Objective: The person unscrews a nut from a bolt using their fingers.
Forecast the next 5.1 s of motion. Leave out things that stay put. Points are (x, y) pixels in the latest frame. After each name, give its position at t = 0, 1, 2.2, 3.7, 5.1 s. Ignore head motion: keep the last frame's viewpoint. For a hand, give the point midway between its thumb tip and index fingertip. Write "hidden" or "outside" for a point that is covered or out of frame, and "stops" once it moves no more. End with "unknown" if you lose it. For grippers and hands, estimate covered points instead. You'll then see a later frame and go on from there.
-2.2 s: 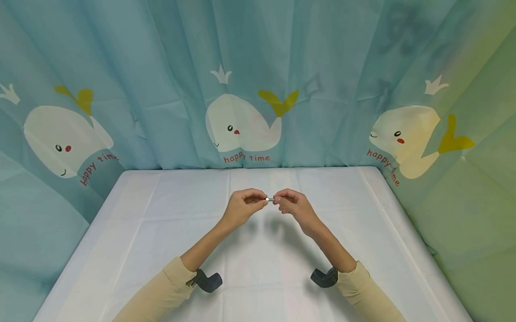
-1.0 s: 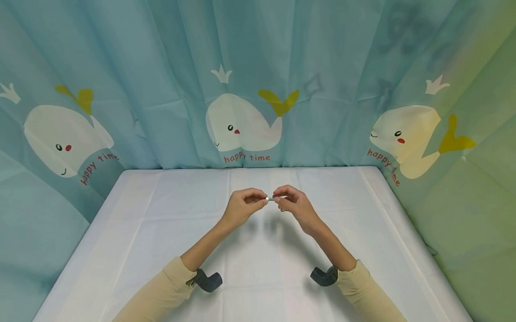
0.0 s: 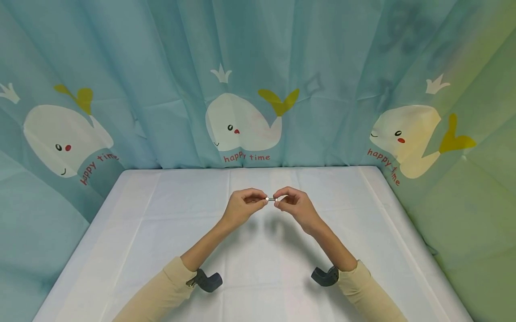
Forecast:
small silver bolt: (270, 199) (270, 199) (271, 199) (266, 199) (257, 216)
small silver nut: (277, 199) (277, 199) (278, 199) (279, 202) (283, 217)
left hand: (266, 201) (267, 201) (267, 201) (261, 201) (255, 217)
right hand: (273, 202) (274, 201) (276, 201) (277, 203) (284, 219)

